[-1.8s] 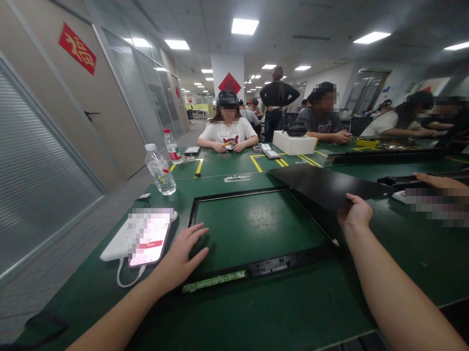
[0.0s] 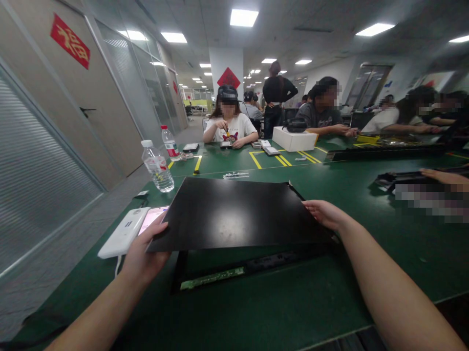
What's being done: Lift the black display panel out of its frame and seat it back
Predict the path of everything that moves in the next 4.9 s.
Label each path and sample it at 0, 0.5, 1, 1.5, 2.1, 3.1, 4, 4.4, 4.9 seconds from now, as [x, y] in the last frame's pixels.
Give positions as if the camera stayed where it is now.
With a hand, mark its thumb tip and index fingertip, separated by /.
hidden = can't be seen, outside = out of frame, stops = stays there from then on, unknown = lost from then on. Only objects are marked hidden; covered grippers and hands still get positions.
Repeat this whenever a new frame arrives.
black display panel: [237, 212] [234, 211] [237, 216] [243, 217] [243, 218] [245, 219] stops
left hand: [173, 225]/[176, 205] [176, 225]/[181, 205] [182, 229]/[185, 211] [190, 233]/[190, 213] [192, 233]/[191, 214] [196, 233]/[195, 216] [195, 236]/[192, 216] [197, 235]/[193, 216] [197, 236]/[193, 220]
right hand: [302, 207]/[300, 208] [307, 202]/[304, 199] [310, 203]/[305, 198] [311, 204]/[308, 199] [311, 203]/[308, 200] [312, 203]/[309, 201] [313, 205]/[308, 204] stops

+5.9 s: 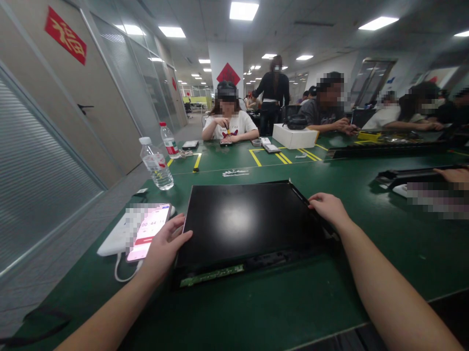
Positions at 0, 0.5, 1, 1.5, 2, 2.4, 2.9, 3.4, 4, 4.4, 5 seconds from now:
left hand: [194, 230]/[187, 220] [196, 238]/[191, 230] [196, 239]/[191, 231] [195, 241]/[191, 231] [196, 242]/[194, 231] [203, 256]/[206, 235] [194, 269]/[209, 243] [188, 271]/[210, 252] [187, 271]/[210, 251] [184, 272]/[207, 257] [185, 271]/[205, 260]

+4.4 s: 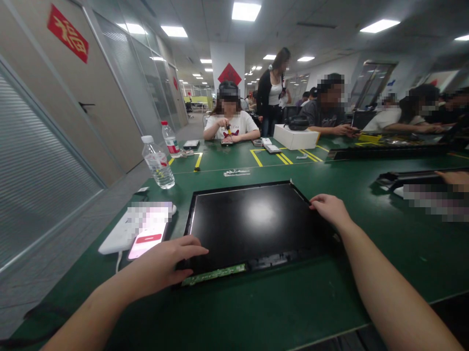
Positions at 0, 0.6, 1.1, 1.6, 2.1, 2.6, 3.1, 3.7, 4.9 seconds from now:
left hand: [185, 271]/[208, 257] [186, 270]/[206, 260] [187, 270]/[207, 260] [187, 270]/[206, 263] [188, 270]/[207, 265] [190, 248]/[193, 243] [186, 247]/[189, 241] [182, 248]/[191, 243] [192, 258]/[197, 240]

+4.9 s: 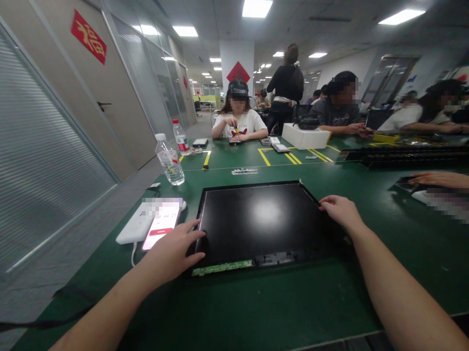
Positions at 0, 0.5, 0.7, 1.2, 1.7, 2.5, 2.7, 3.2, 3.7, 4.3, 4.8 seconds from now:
left hand: [201, 252]/[206, 235] [196, 262]/[215, 247] [195, 262]/[217, 250] [197, 260]/[203, 261] [199, 260]/[197, 264] [198, 261]/[195, 267] [198, 261]/[194, 268] [201, 260]/[197, 263] [203, 233]/[196, 218] [196, 231]/[202, 223] [199, 226]/[197, 214]

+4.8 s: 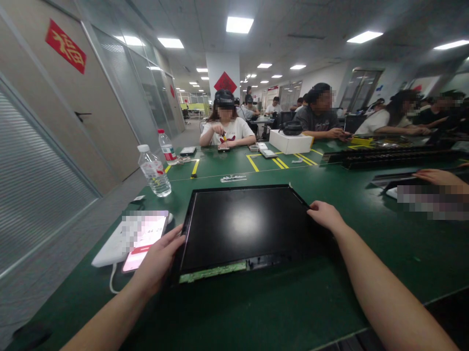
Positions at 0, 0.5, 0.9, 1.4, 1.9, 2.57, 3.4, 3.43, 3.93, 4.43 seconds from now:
black display panel: [245, 221] [243, 223] [244, 223] [244, 223] [243, 225] [240, 219] [247, 209] [249, 209] hidden hidden
left hand: [186, 239]/[185, 226] [190, 238]/[182, 225] [194, 239]/[185, 223] [196, 242]/[189, 224] [195, 238]/[191, 222] [192, 233]/[186, 210] [176, 226]/[179, 208] [178, 225]/[181, 209] [195, 241]/[189, 220] [201, 252]/[199, 231]
right hand: [309, 211]/[308, 211] [307, 212]/[306, 211] [307, 212]/[306, 211] [306, 212]/[306, 211] [307, 211]/[305, 211] [303, 205]/[302, 203] unknown

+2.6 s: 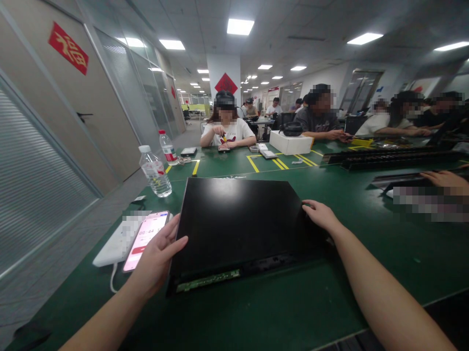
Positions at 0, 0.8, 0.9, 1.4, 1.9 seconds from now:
black display panel: [240, 219] [247, 209] [248, 210] hidden hidden
left hand: [192, 233]/[186, 210] [177, 226]/[180, 209] [178, 225]/[181, 210] [195, 241]/[189, 221] [201, 252]/[199, 231]

